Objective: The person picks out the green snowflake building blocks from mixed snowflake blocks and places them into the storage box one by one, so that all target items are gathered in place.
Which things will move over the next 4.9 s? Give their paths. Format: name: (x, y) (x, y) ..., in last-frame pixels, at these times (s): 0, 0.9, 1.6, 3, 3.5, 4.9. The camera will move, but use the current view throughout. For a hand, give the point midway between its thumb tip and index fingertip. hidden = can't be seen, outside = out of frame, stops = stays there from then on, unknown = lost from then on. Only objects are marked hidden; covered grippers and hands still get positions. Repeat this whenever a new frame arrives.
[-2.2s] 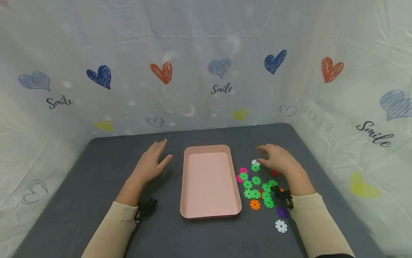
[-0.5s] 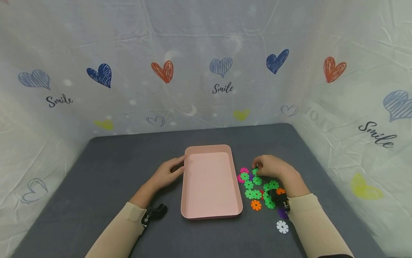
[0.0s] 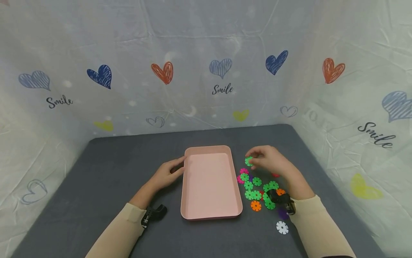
green snowflake block: (248, 161) (196, 205) (192, 214) stops
green snowflake block: (245, 177) (245, 177) (245, 177) (245, 164) (214, 171) (193, 201)
right hand: (247, 159) (196, 206) (195, 210) (242, 165) (211, 171) (218, 175)

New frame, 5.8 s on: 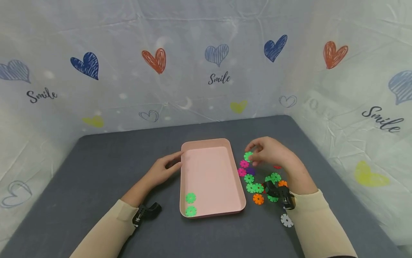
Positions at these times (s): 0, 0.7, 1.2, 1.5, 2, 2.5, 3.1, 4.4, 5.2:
green snowflake block: (248, 156) (193, 178) (189, 185) stops
green snowflake block: (249, 178) (249, 178) (249, 178) (249, 178) (249, 178) (248, 175) (225, 165) (189, 176) (189, 176)
right hand: (246, 157) (192, 178) (189, 185) (190, 180) (244, 177) (252, 176) (227, 167) (192, 171) (233, 162)

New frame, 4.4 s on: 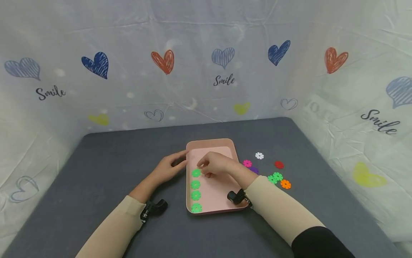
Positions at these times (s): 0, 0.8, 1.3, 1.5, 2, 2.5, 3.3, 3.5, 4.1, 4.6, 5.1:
green snowflake block: (262, 186) (262, 186) (261, 185) (260, 177) (227, 155) (200, 162) (194, 166) stops
green snowflake block: (277, 176) (277, 176) (277, 176) (277, 176) (277, 176) (277, 176) (277, 176) (277, 176) (278, 177) (270, 161) (214, 191)
right hand: (197, 169) (237, 161) (260, 188) (258, 179) (224, 154) (198, 162) (197, 164) (205, 159) (270, 172) (265, 163) (213, 191)

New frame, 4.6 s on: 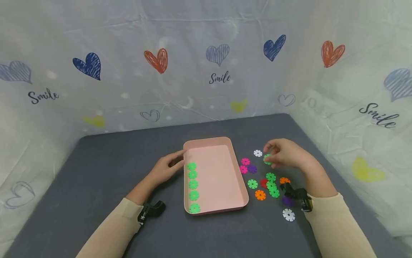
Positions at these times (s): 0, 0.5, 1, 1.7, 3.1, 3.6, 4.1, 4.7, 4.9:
green snowflake block: (268, 159) (211, 191) (207, 206) stops
green snowflake block: (252, 184) (252, 184) (252, 184) (251, 183) (206, 192) stops
green snowflake block: (271, 177) (271, 177) (271, 177) (271, 177) (271, 177) (271, 177) (270, 175) (220, 150) (206, 170)
right hand: (263, 161) (210, 191) (210, 199) (253, 184) (209, 191) (247, 169) (270, 177) (218, 152) (204, 168)

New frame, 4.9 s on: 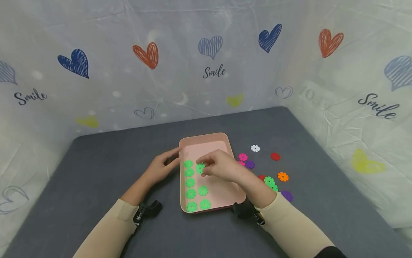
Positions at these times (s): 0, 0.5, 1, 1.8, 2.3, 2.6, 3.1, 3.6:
green snowflake block: (201, 168) (200, 178) stops
green snowflake block: (269, 181) (269, 181) (268, 180) (267, 179) (256, 160) (242, 150) (206, 158) hidden
green snowflake block: (273, 188) (273, 188) (272, 187) (271, 185) (263, 170) stops
right hand: (199, 167) (199, 178) (225, 161) (264, 180) (254, 162) (239, 148) (204, 158) unknown

